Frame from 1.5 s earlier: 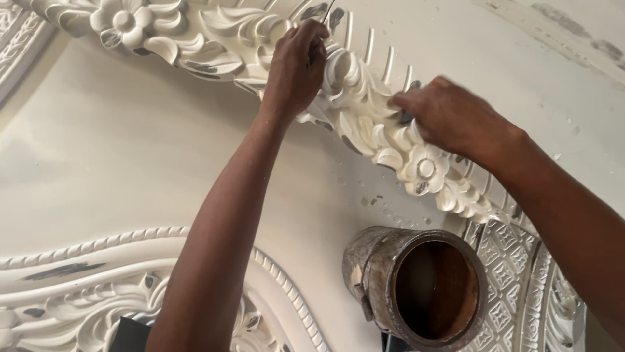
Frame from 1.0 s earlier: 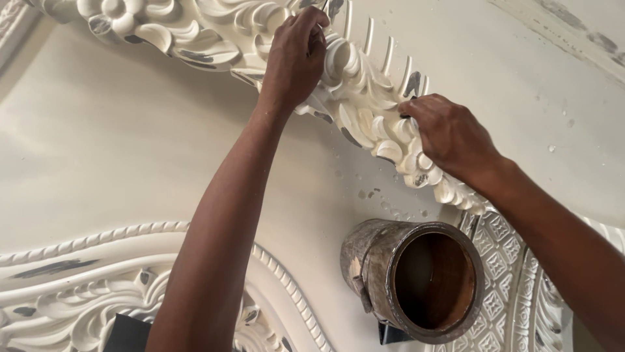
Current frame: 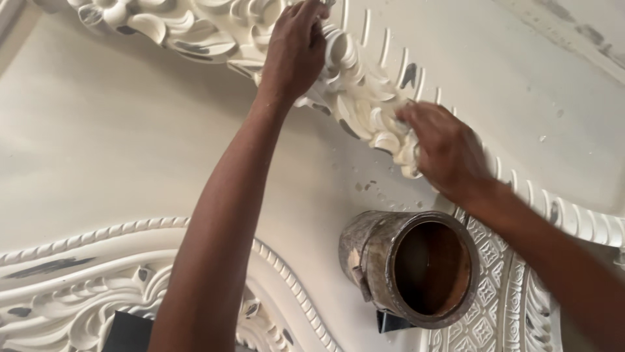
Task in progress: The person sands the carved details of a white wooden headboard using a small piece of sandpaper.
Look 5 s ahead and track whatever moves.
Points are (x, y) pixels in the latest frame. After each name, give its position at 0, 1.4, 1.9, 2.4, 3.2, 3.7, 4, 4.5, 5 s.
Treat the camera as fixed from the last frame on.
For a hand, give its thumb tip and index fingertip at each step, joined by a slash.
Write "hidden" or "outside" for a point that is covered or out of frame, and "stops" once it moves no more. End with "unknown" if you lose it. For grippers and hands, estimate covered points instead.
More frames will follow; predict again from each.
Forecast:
small folded dark sandpaper piece: hidden (400, 102) (384, 104) (360, 95) (364, 92) (356, 87) (353, 82) (348, 73) (342, 65)
right hand: (429, 137)/(399, 117) (404, 110)/(397, 99) (392, 114)/(392, 114) (370, 100)/(357, 97) (376, 100)/(367, 91) (360, 102)/(351, 91) (379, 73)/(365, 69) (367, 52)/(349, 49) (359, 71)/(346, 61)

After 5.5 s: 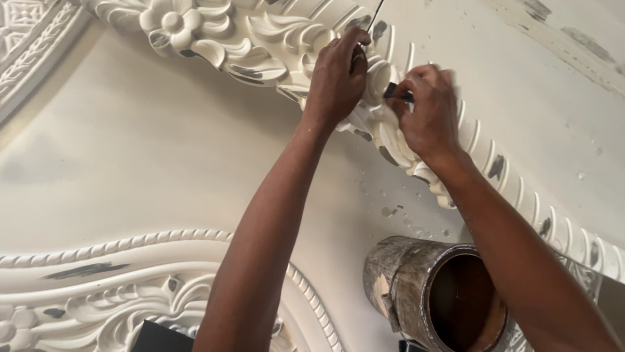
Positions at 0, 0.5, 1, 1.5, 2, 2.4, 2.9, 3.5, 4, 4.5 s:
small folded dark sandpaper piece: (394, 92) (397, 92) (400, 97) (393, 91) (389, 118) (381, 116) (388, 143) (393, 153) (401, 163) (406, 167)
right hand: (385, 103)/(392, 99) (383, 98)/(400, 80) (389, 98)/(393, 92) (382, 88)/(390, 85) (377, 126)/(378, 118) (374, 114)/(373, 110) (381, 146)/(384, 133) (400, 170)/(392, 149) (408, 177)/(398, 158) (413, 180)/(406, 163)

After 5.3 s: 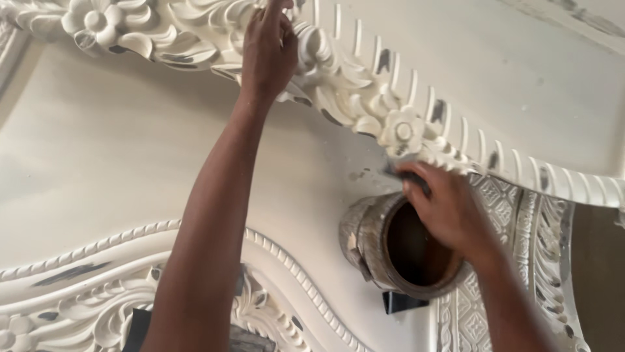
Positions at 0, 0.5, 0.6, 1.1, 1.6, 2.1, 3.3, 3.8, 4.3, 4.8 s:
small folded dark sandpaper piece: (400, 173) hidden hidden hidden hidden (366, 144) hidden hidden hidden (291, 89)
left hand: (286, 32)/(291, 2) (416, 259)/(424, 234) (423, 243)/(432, 217) (396, 244)/(403, 228) (408, 254)/(414, 250) (354, 158)/(370, 156) (264, 68)/(272, 69) (272, 76)/(279, 70) (295, 78)/(306, 81) (280, 85)/(289, 80)
right hand: (407, 184)/(401, 171) (409, 230)/(403, 218) (411, 226)/(406, 216) (457, 232)/(468, 213) (441, 233)/(457, 213) (427, 211)/(440, 194) (361, 57)/(372, 38) (365, 57)/(375, 38) stops

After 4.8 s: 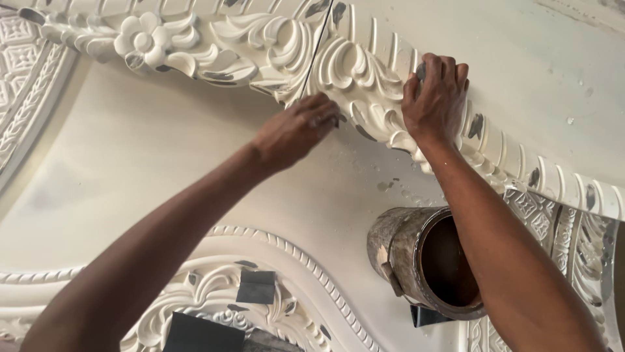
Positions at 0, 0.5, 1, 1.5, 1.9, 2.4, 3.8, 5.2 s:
small folded dark sandpaper piece: (338, 118) (328, 119) (318, 120) (308, 121) (299, 164) (318, 145) (299, 110) (303, 77)
left hand: (327, 115)/(335, 109) (296, 118)/(305, 109) (296, 82)/(305, 89) (295, 121)/(309, 118) (293, 187)/(289, 191) (330, 119)/(340, 114) (287, 36)/(292, 16) (281, 37)/(286, 16)
right hand: (413, 77)/(424, 60) (413, 78)/(425, 59) (413, 79)/(425, 61) (414, 78)/(427, 60) (420, 79)/(430, 62) (329, 134)/(332, 100) (278, 119)/(303, 80) (306, 112)/(297, 84)

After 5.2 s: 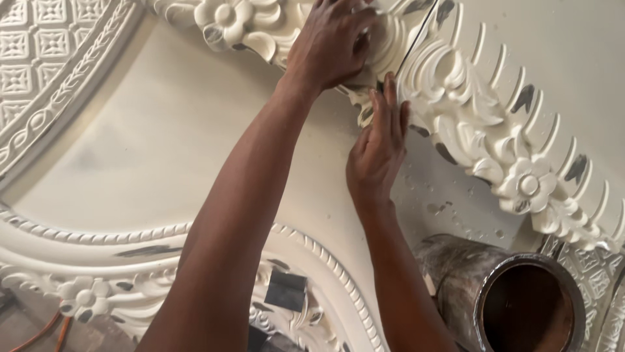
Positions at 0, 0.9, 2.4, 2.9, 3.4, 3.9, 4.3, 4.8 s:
small folded dark sandpaper piece: (381, 89) (379, 111) (357, 154) (367, 137) (377, 119) (387, 100) (383, 112) (393, 107)
left hand: (361, 39)/(373, 18) (360, 44)/(374, 27) (362, 45)/(372, 30) (360, 44)/(374, 29) (362, 45)/(372, 30) (364, 44)/(376, 26) (364, 45)/(373, 32) (364, 44)/(373, 31)
right hand: (374, 126)/(372, 95) (358, 142)/(358, 109) (358, 165)/(377, 119) (376, 186)/(380, 148) (379, 177)/(380, 142) (381, 129)/(396, 97) (355, 131)/(393, 99) (357, 125)/(407, 88)

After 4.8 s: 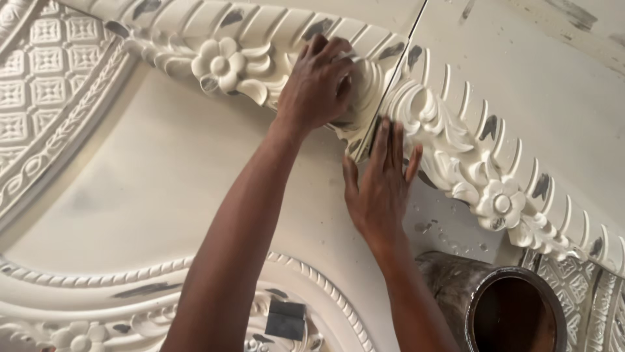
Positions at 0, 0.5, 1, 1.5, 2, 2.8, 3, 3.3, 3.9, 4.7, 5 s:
small folded dark sandpaper piece: (376, 135) (375, 142) (378, 147) hidden hidden (400, 110) (397, 111) (392, 113) (399, 107) hidden hidden
right hand: (344, 152)/(387, 117) (342, 162)/(384, 125) (359, 168)/(384, 134) (501, 241)/(489, 196) (469, 334)/(467, 340) (397, 138)/(389, 110) (406, 129)/(390, 108) (396, 148)/(386, 126) (412, 135)/(392, 109) (400, 79)/(396, 65) (401, 108)/(394, 84)

